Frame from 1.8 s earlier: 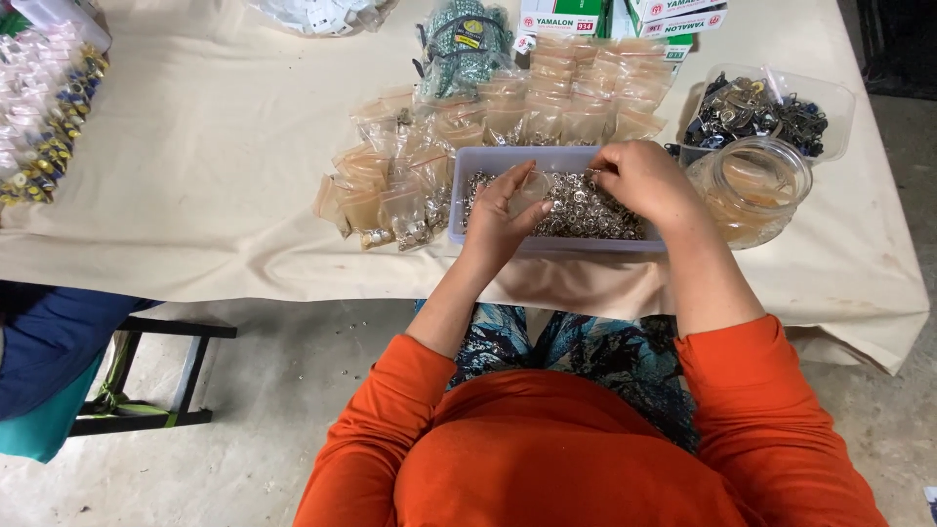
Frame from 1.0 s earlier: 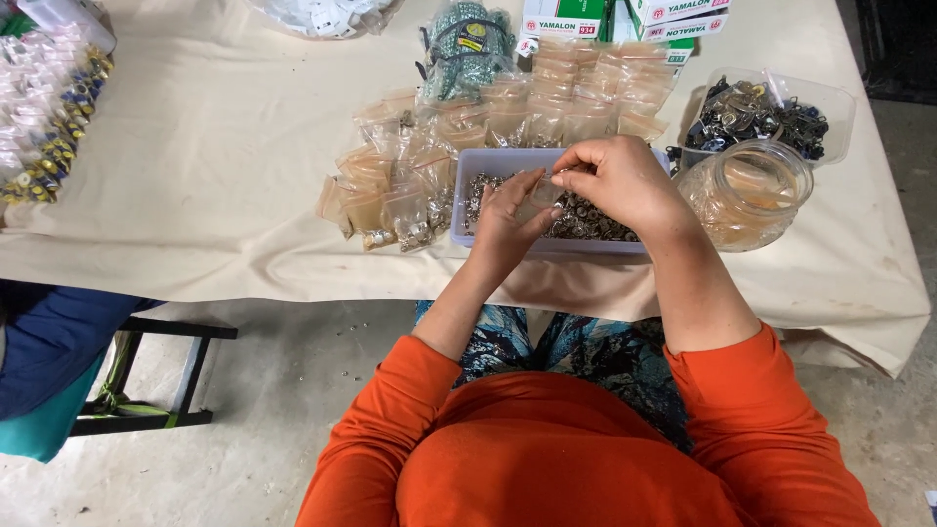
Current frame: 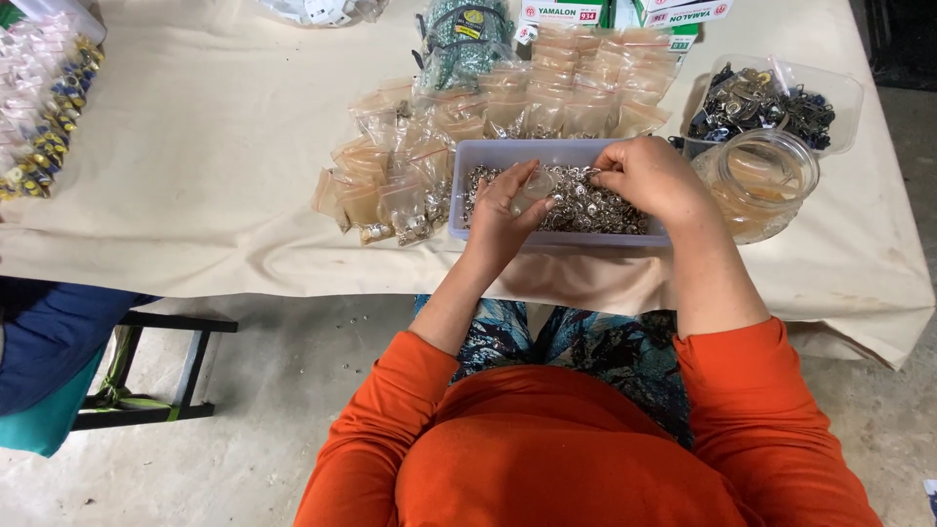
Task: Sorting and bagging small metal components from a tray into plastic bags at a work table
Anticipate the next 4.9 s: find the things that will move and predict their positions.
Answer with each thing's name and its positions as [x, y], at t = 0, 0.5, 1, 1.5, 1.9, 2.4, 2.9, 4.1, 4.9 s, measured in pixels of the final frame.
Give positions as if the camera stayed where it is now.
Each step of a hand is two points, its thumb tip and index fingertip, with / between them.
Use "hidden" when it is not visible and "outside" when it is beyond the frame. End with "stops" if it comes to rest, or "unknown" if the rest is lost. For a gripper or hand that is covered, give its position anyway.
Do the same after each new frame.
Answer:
right hand: [598, 181]/[600, 181] [566, 176]/[561, 174] [556, 166]/[552, 165] [582, 191]/[581, 190] [555, 160]/[542, 153] [539, 167]/[529, 162] [583, 205]/[592, 196] [561, 176]/[560, 173] [559, 157]/[549, 161]

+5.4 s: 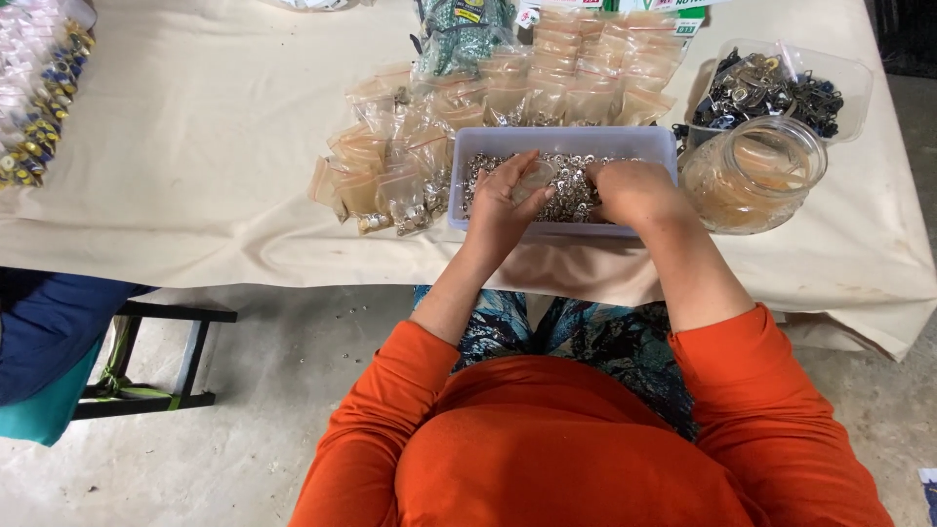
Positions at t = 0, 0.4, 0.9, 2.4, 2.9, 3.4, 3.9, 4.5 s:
right hand: [594, 207]/[596, 193] [591, 185]/[586, 183] [554, 152]/[546, 153] [554, 153]/[549, 148] [550, 163]/[542, 165] [564, 204]/[559, 200] [562, 197]/[562, 192] [565, 148]/[556, 145]

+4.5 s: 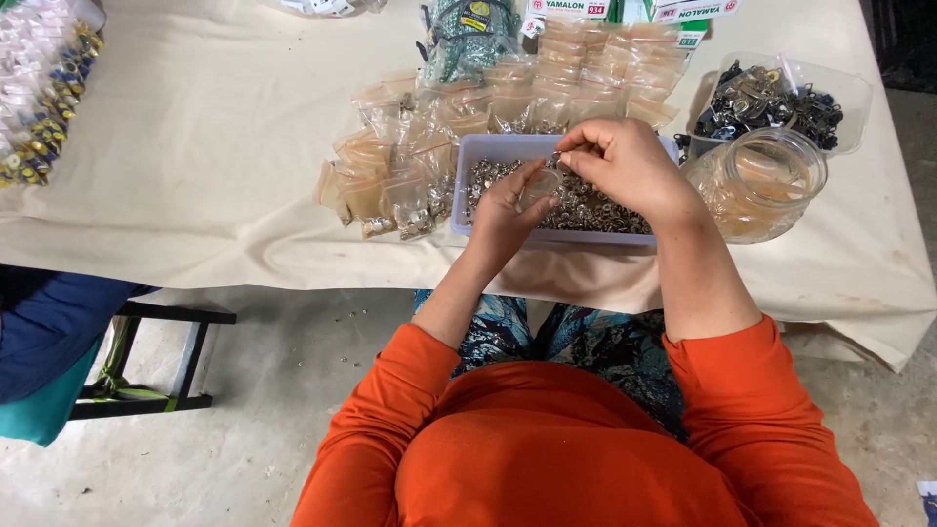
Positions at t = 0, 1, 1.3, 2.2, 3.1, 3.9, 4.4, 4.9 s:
right hand: [570, 157]/[561, 153] [568, 204]/[566, 187] [578, 208]/[573, 200] [553, 161]/[547, 163] [594, 213]/[598, 215] [576, 162]/[567, 157] [573, 202]/[566, 195] [559, 167]/[545, 158]

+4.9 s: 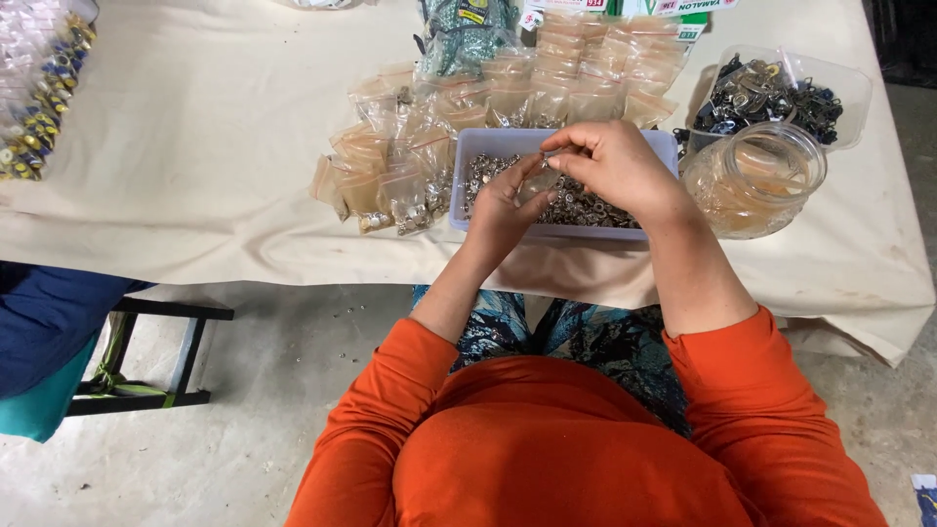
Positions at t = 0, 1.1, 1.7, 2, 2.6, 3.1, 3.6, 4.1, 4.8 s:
small clear zip bag: [537, 181] [533, 182] [542, 178] [541, 178] [534, 182] [540, 176] [544, 228] [418, 225] [403, 199]
left hand: [555, 196]/[543, 156] [550, 193]/[538, 154] [558, 194]/[547, 150] [557, 193]/[546, 149] [562, 193]/[551, 149] [561, 212]/[543, 137] [554, 247]/[564, 214] [426, 235]/[436, 222] [431, 220]/[401, 174]
right hand: [558, 160]/[544, 152] [582, 224]/[580, 199] [588, 153]/[580, 143] [565, 147]/[554, 142] [548, 161]/[536, 155] [556, 168]/[558, 162] [555, 225]/[558, 220] [571, 288]/[563, 268] [620, 294]/[610, 283]

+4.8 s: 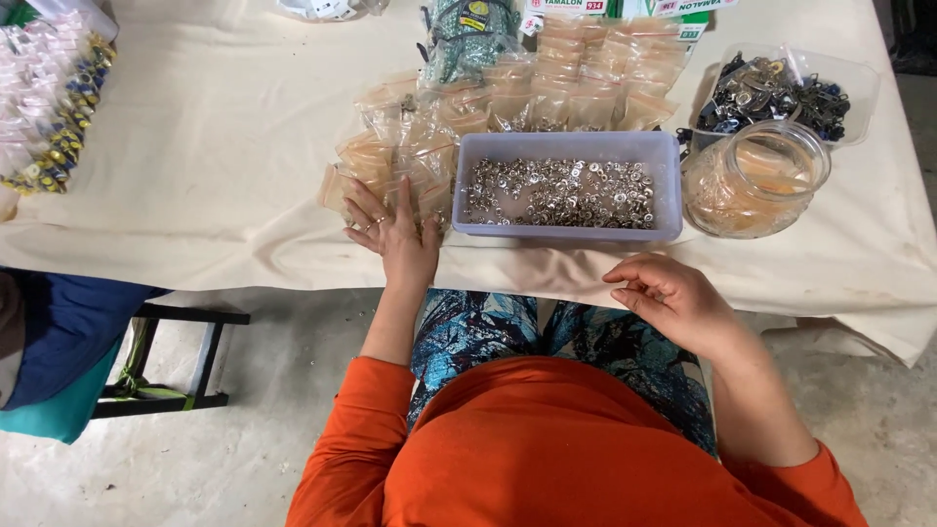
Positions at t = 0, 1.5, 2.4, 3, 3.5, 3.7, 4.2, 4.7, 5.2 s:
small clear zip bag: hidden [631, 220] [581, 232] [571, 288] [566, 344] [556, 329] [547, 329] [527, 315] [516, 312]
left hand: [434, 221]/[404, 177] [549, 234]/[586, 201] [592, 232]/[584, 220] [578, 259]/[601, 260] [583, 321]/[594, 311] [585, 323]/[593, 316] [568, 340]/[593, 315] [522, 334]/[555, 291] [509, 330]/[545, 291]
right hand: [620, 291]/[610, 281] [671, 247]/[666, 238] [603, 251]/[605, 232] [599, 266]/[585, 259] [582, 321]/[562, 306] [588, 315]/[568, 304] [558, 328]/[565, 344] [504, 181]/[493, 166] [472, 216]/[481, 183]

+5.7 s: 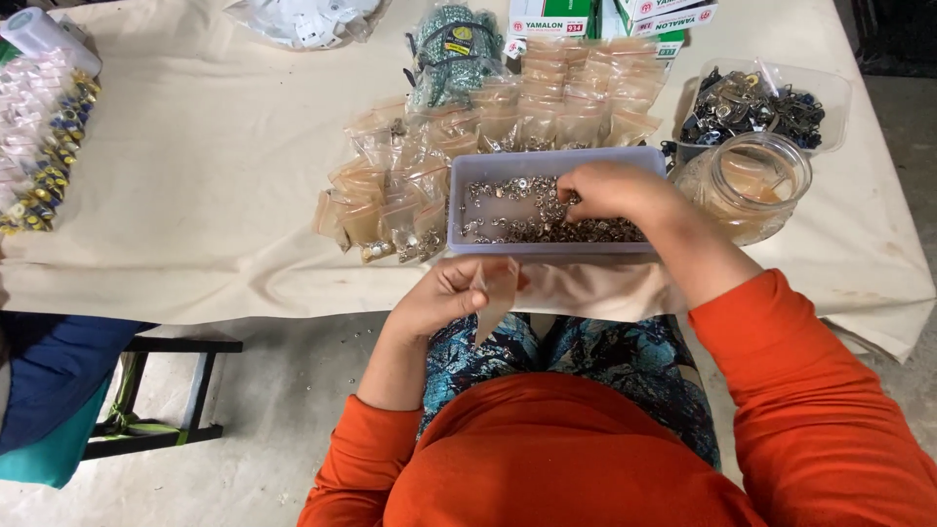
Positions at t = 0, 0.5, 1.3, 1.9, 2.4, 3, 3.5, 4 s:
small clear zip bag: [495, 293] [513, 190] [528, 196] stops
left hand: [492, 301]/[515, 263] [537, 208]/[515, 162] [550, 214]/[536, 170] stops
right hand: [570, 220]/[565, 205] [572, 221]/[568, 218] [547, 180]/[535, 172] [564, 228]/[549, 205] [584, 171]/[577, 161] [552, 176]/[545, 158] [567, 197]/[559, 180] [583, 186]/[576, 182]

